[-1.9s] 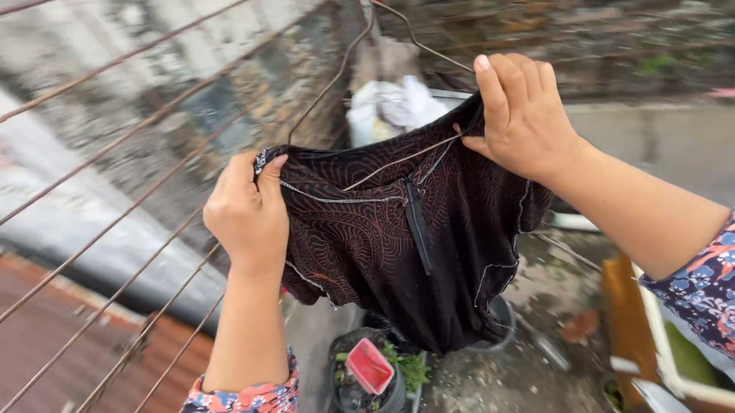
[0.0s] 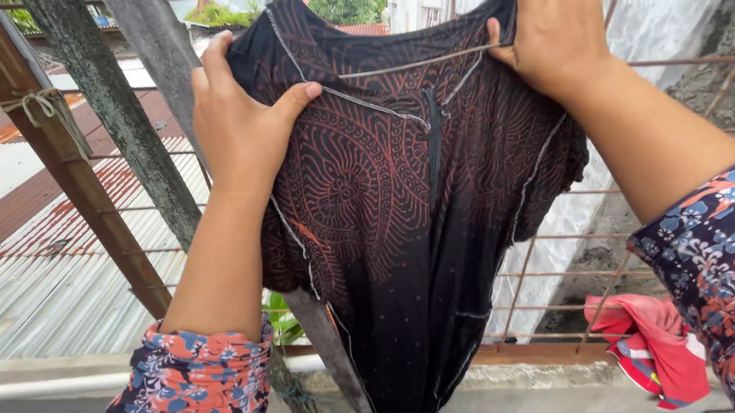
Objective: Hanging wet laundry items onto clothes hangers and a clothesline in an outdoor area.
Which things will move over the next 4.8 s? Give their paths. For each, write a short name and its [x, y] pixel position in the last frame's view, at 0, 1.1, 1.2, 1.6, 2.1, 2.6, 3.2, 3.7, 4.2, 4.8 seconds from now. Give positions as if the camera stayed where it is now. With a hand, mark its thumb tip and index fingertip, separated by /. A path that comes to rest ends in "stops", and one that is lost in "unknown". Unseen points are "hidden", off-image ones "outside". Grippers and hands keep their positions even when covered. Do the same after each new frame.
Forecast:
black patterned dress on wire hanger: [402, 201] [425, 209] [431, 212] [437, 230] [450, 249] [448, 253] [426, 238] [430, 215] [414, 213] [418, 224]
left hand: [314, 95]/[223, 39] [364, 60]/outside [369, 69]/[291, 7] [376, 99]/[306, 38] [393, 135]/[335, 72] [465, 312]/[435, 286] [376, 325]/[365, 319] [355, 332]/[346, 331] [345, 325]/[343, 330] [368, 350]/[348, 340]
right hand: [495, 31]/[524, 3] [550, 46]/[583, 18] [553, 51]/[587, 23] [539, 82]/[582, 18] [528, 128]/[558, 45] [551, 279]/[579, 243] [542, 265]/[548, 259] [549, 269]/[554, 259] [536, 276]/[555, 243] [491, 332]/[495, 293]

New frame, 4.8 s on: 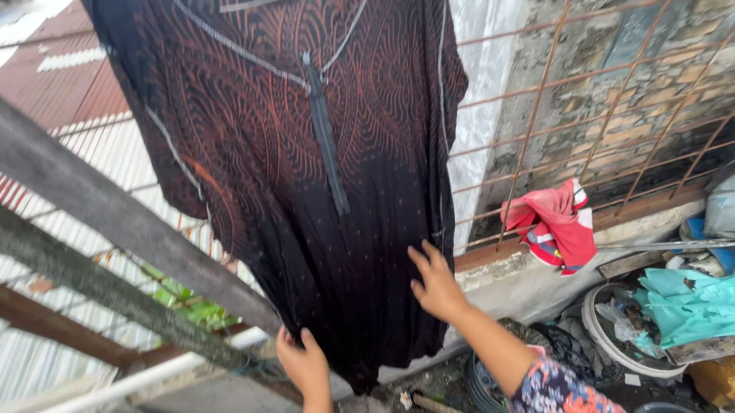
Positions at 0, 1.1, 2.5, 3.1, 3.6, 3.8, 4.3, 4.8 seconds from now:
left hand: [306, 330]/[283, 327] outside unknown
right hand: [415, 282]/[412, 245] outside unknown

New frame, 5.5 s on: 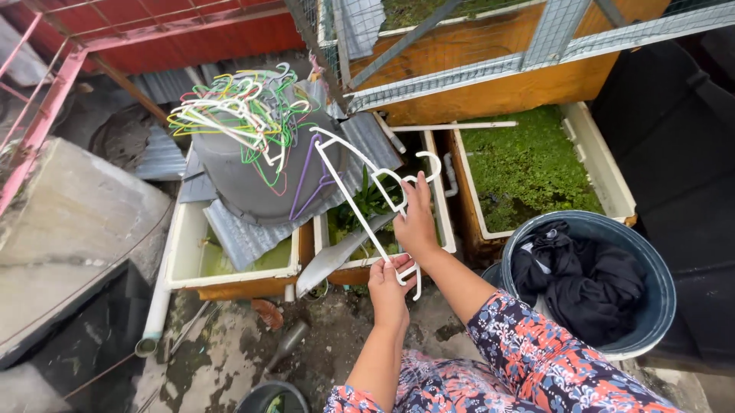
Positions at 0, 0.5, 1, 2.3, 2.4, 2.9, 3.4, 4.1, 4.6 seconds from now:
white plastic hanger: [373, 201] [387, 208] [392, 202] [446, 181] [465, 180] [645, 255] [711, 297] [630, 251] [665, 203]
black and lavender garment: [563, 273] [563, 273] [563, 273] [563, 273] [563, 273] [563, 273] [615, 286] [636, 252] [617, 223]
left hand: [387, 262]/[395, 258] [405, 273]/[413, 269] [414, 261]/[423, 260] [454, 250]/[460, 251] [468, 252]/[474, 254] [558, 291]/[561, 286] [599, 285]/[604, 271] [620, 224]/[628, 214] [579, 194]/[581, 174]
right hand: [401, 216]/[404, 182] [415, 226]/[410, 195] [420, 212]/[416, 181] [479, 190]/[497, 186] [503, 188]/[508, 187] [674, 257]/[655, 252] [729, 303]/[715, 297] [617, 276]/[631, 255] [662, 229]/[659, 228]

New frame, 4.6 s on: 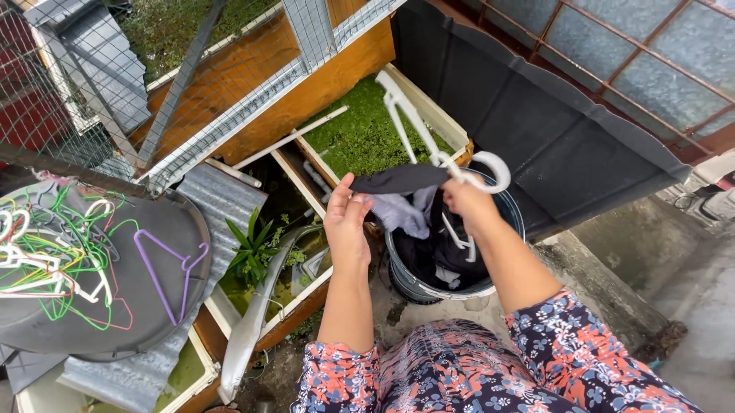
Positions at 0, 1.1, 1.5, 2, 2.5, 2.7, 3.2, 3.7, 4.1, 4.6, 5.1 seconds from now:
white plastic hanger: [433, 158] [457, 148] [419, 163] [447, 141] [517, 127] [545, 126] [538, 144] [487, 172] [478, 212] [509, 201] [476, 212]
black and lavender garment: [402, 204] [428, 212] [424, 222] [429, 209] [439, 209] [454, 209] [482, 215] [457, 231] [457, 233] [448, 232] [433, 239]
left hand: [362, 196]/[355, 175] [400, 174]/[409, 174] [419, 194]/[421, 172] [420, 214]/[413, 202] [396, 183]/[402, 179] [415, 189]/[414, 186] [439, 217]/[421, 202] [411, 235]/[403, 233] [418, 240]/[416, 235] [401, 206]/[402, 203] [418, 264]/[413, 257]
right hand: [441, 181]/[439, 182] [459, 171]/[465, 166] [422, 182]/[422, 174] [440, 173]/[441, 170] [503, 160]/[505, 151] [524, 160]/[527, 148] [538, 181]/[536, 168] [492, 205]/[493, 198] [493, 241]/[491, 234] [514, 231]/[510, 224] [483, 227]/[489, 228]

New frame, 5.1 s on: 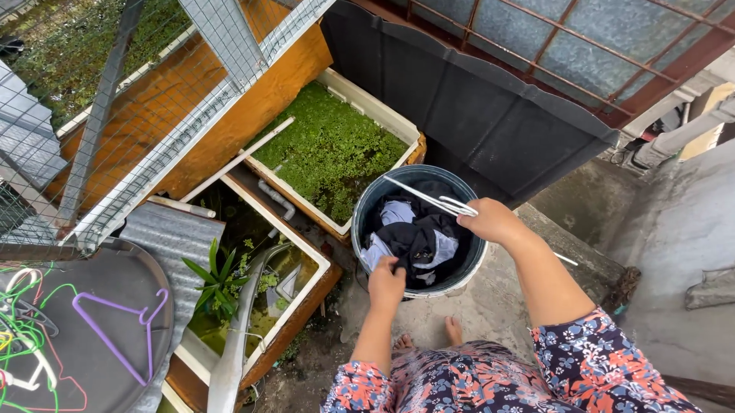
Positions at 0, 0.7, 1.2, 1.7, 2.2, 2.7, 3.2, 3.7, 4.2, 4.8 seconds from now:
white plastic hanger: [448, 204] [452, 222] [462, 227] [465, 223] [458, 222] [444, 227] [442, 230] [441, 229] [438, 225] [436, 215]
left hand: [401, 265]/[394, 258] [408, 267]/[401, 264] [405, 264]/[397, 265] [403, 263]/[396, 264] [406, 262]/[399, 264] [412, 261]/[404, 263] [414, 260]/[405, 261] [412, 263]/[402, 263] [418, 269]/[414, 267] [406, 238]/[397, 236]
right hand: [458, 218]/[463, 218] [464, 224]/[454, 217] [473, 224]/[466, 219] [476, 223]/[468, 217] [468, 222]/[461, 217] [456, 229]/[460, 214] [454, 232]/[458, 214] [452, 234]/[456, 214] [449, 231]/[453, 214] [441, 215]/[442, 206]

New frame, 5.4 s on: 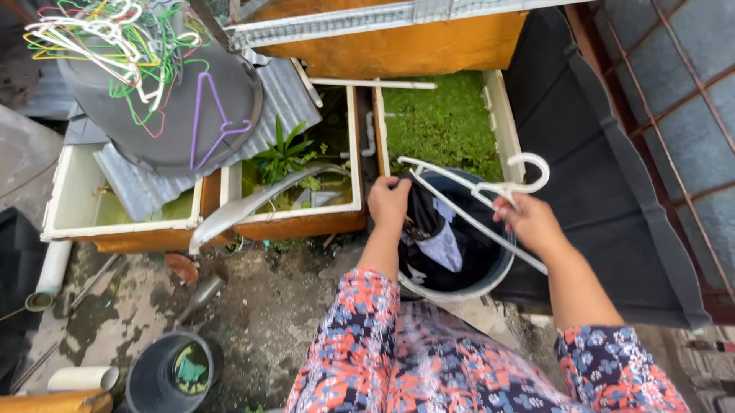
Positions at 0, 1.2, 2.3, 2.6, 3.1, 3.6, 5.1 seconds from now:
white plastic hanger: [480, 201] [522, 187] [486, 126] [488, 131] [448, 147] [461, 145] [500, 72]
black and lavender garment: [431, 227] [443, 230] [432, 230] [425, 224] [442, 212] [488, 197] [473, 182]
left hand: [406, 177]/[396, 178] [471, 162]/[463, 153] [456, 144]/[438, 139] [455, 150]/[439, 147] [418, 173]/[399, 172] [437, 178]/[428, 170] [471, 88]/[451, 79]
right hand: [501, 207]/[496, 203] [522, 193]/[516, 188] [516, 163]/[519, 147] [447, 186]/[446, 181] [564, 123]/[553, 113] [641, 83]/[631, 79] [592, 73]/[612, 44]

